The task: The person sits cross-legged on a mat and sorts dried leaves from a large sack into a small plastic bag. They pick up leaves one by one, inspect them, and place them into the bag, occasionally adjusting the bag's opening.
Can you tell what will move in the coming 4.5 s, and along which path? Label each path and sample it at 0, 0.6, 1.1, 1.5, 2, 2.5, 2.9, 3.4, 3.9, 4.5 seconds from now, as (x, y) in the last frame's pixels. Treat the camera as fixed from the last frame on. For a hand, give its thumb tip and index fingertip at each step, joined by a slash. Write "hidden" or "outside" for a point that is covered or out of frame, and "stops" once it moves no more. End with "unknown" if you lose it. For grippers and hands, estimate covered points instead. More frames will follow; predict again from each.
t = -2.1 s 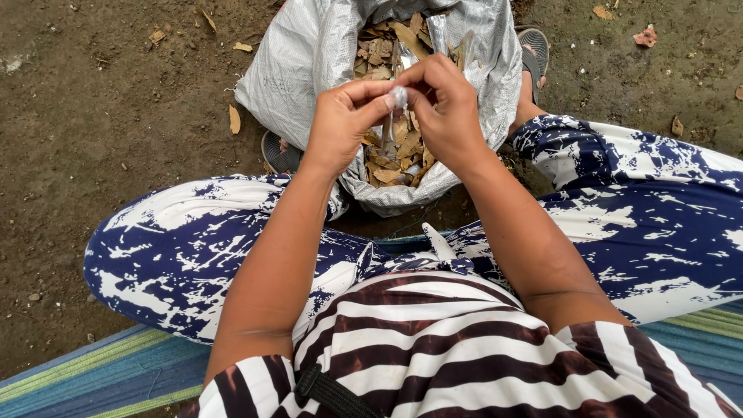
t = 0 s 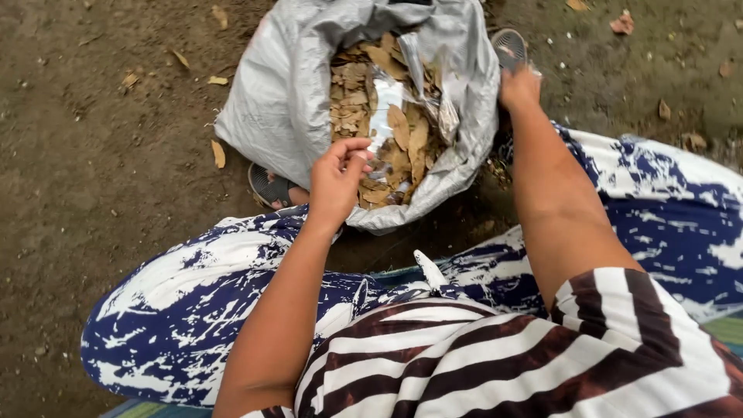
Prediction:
small clear plastic bag: hidden hidden hidden (385, 127) (377, 130) (385, 128) (395, 111) (394, 136) (363, 151) (393, 161)
left hand: (362, 153)/(369, 141) (365, 116)/(374, 104) (364, 132)/(375, 121) (371, 137)/(365, 106) (371, 126)/(382, 114) (381, 126)/(380, 130) (381, 122)/(375, 121) (342, 107)/(371, 135) (369, 125)/(382, 125) (394, 147)/(393, 166)
right hand: (509, 57)/(528, 50) (452, 81)/(447, 78) (385, 127)/(386, 122) (385, 109)/(389, 116) (375, 134)/(379, 116) (387, 92)/(390, 103) (389, 131)/(389, 71) (395, 108)/(388, 110) (384, 132)/(377, 153) (393, 111)/(417, 149)

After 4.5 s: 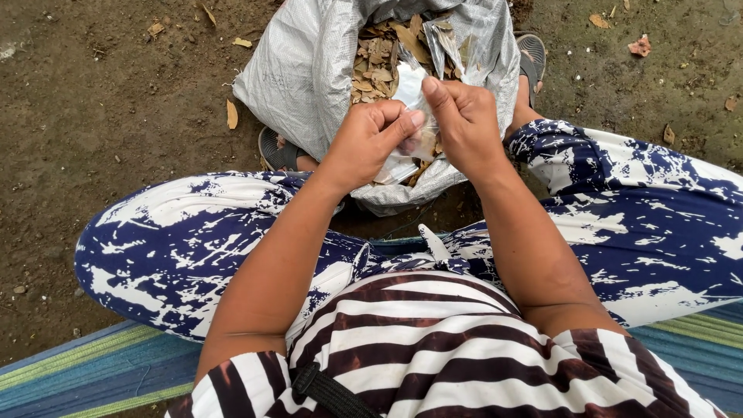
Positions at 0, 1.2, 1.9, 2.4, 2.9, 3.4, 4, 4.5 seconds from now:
small clear plastic bag: (418, 134) (434, 291) (404, 119) (388, 95) (379, 96) (380, 87) (392, 109) (395, 123)
bunch of dried leaves: hidden hidden hidden (434, 102) (413, 98) (410, 97) (482, 95) (446, 126)
left hand: (422, 119)/(417, 139) (446, 295)/(463, 287) (420, 142)/(417, 130) (405, 113)/(402, 97) (398, 104)/(399, 97) (396, 104)/(395, 106) (416, 118)/(412, 118) (426, 140)/(428, 127)
right hand: (426, 84)/(442, 127) (440, 322)/(445, 316) (418, 140)/(436, 139) (423, 109)/(424, 106) (423, 108)/(422, 109) (413, 99)/(410, 90) (492, 86)/(490, 87) (424, 128)/(432, 100)

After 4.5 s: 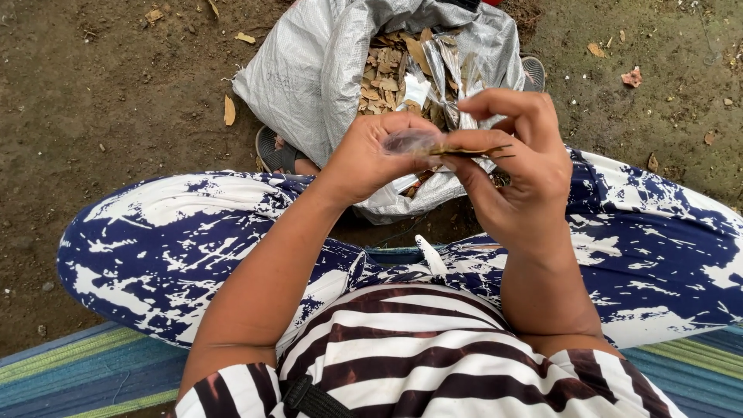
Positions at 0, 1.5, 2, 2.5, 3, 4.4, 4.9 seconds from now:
small clear plastic bag: (410, 142) (393, 88) (359, 74) (337, 82) (361, 83) (424, 114) (384, 164)
bunch of dried leaves: (467, 151) (387, 96) (358, 80) (338, 84) (361, 89) (419, 119) (408, 124)
dried brown leaf: hidden (423, 80) (396, 78) (379, 79) hidden hidden hidden
left hand: (440, 161)/(442, 148) (413, 110)/(408, 94) (389, 91)/(388, 89) (373, 86)/(371, 81) (395, 97)/(396, 90) (413, 145)/(423, 146) (415, 130)/(383, 157)
right hand: (443, 151)/(455, 124) (426, 104)/(418, 107) (410, 114)/(412, 112) (400, 116)/(395, 115) (430, 89)/(416, 101) (458, 110)/(444, 86) (397, 188)/(385, 178)

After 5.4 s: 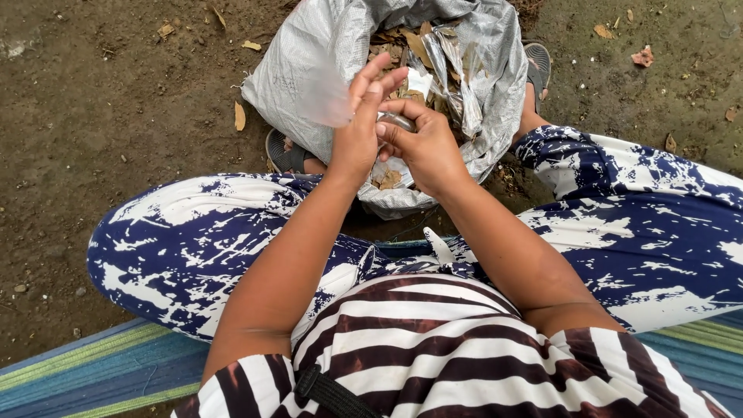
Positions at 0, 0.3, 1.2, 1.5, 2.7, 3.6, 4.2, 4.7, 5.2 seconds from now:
small clear plastic bag: (377, 116) (295, 107) (391, 112) (398, 118) hidden (471, 78) stops
small clear plastic bag: hidden hidden hidden hidden hidden (382, 120) (418, 131) (404, 128) (409, 116)
bunch of dried leaves: (396, 121) (375, 144) (387, 136) (395, 141) hidden hidden hidden hidden hidden
left hand: (376, 79)/(385, 52) (348, 70)/(378, 105) (386, 99)/(387, 97) (401, 115)/(397, 109) (368, 76)/(386, 78) (387, 88)/(392, 98) (402, 108)/(390, 134) (418, 110)/(415, 123) (421, 111)/(413, 133)
right hand: (375, 129)/(376, 115) (376, 143)/(370, 144) (397, 102)/(388, 106) (401, 103)/(398, 107) (538, 29)/(551, 18) (378, 153)/(382, 172) (424, 89)/(418, 105) (406, 83)/(425, 93) (418, 66)/(425, 108)

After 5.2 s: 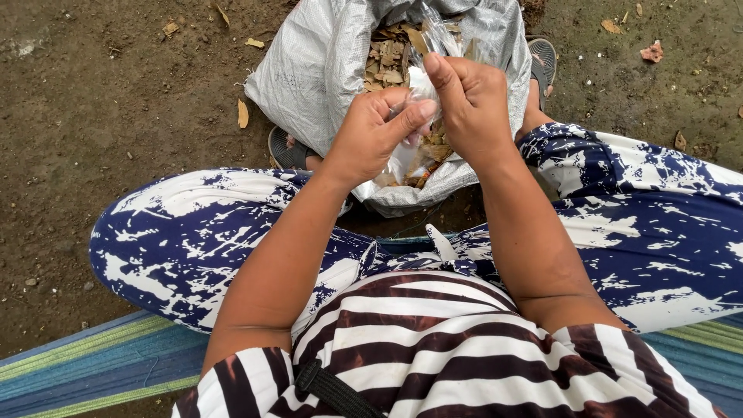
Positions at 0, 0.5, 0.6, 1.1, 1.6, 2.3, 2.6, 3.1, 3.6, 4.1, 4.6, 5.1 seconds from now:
small clear plastic bag: (418, 114) (421, 142) (422, 174) (412, 140) (401, 76) (396, 78) (392, 69) (393, 78) (419, 98) (390, 49) (404, 77) (412, 90)
bunch of dried leaves: hidden hidden hidden hidden hidden (423, 85) (415, 75) (421, 49) (433, 113) (417, 60) (515, 40) (487, 58)
left hand: (431, 108)/(422, 130) (432, 151)/(440, 145) (436, 173)/(454, 163) (439, 140)/(442, 141) (419, 99)/(418, 86) (416, 97)/(412, 96) (400, 87)/(398, 71) (408, 97)/(399, 91) (410, 122)/(414, 131) (408, 87)/(413, 82) (420, 103)/(423, 94) (433, 117)/(437, 106)
right hand: (428, 63)/(434, 106) (455, 152)/(460, 118) (448, 183)/(455, 177) (459, 45)/(444, 72) (395, 113)/(396, 116) (415, 90)/(418, 90) (419, 88)/(422, 97) (429, 75)/(427, 82) (439, 123)/(441, 125) (421, 73)/(421, 75) (495, 43)/(497, 39) (469, 64)/(475, 59)

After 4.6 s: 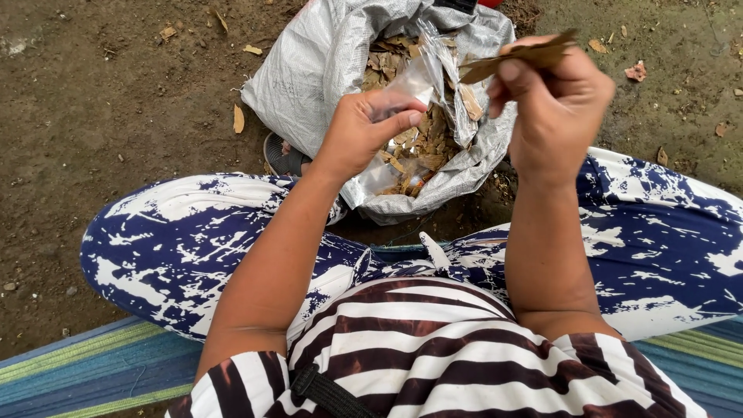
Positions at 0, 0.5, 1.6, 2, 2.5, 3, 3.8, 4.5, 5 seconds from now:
small clear plastic bag: (404, 91) (412, 104) (420, 139) (399, 113) (394, 104) (383, 93) (394, 105) (405, 110) (413, 127)
bunch of dried leaves: (517, 58) (489, 75) (418, 140) (395, 117) (391, 109) (380, 99) (387, 114) (402, 114) (409, 128)
dried brown leaf: hidden hidden hidden hidden hidden (421, 76) (409, 86) hidden hidden
left hand: (420, 117)/(423, 108) (433, 132)/(437, 120) (435, 168)/(441, 154) (423, 136)/(423, 129) (412, 125)/(411, 115) (402, 112)/(399, 108) (418, 135)/(408, 132) (425, 142)/(425, 128) (440, 153)/(441, 139)
right hand: (497, 61)/(498, 56) (471, 81)/(477, 76) (438, 139)/(457, 136) (449, 75)/(434, 87) (420, 130)/(419, 126) (423, 77)/(418, 81) (392, 106)/(411, 90) (418, 104)/(426, 103) (433, 116)/(432, 117)

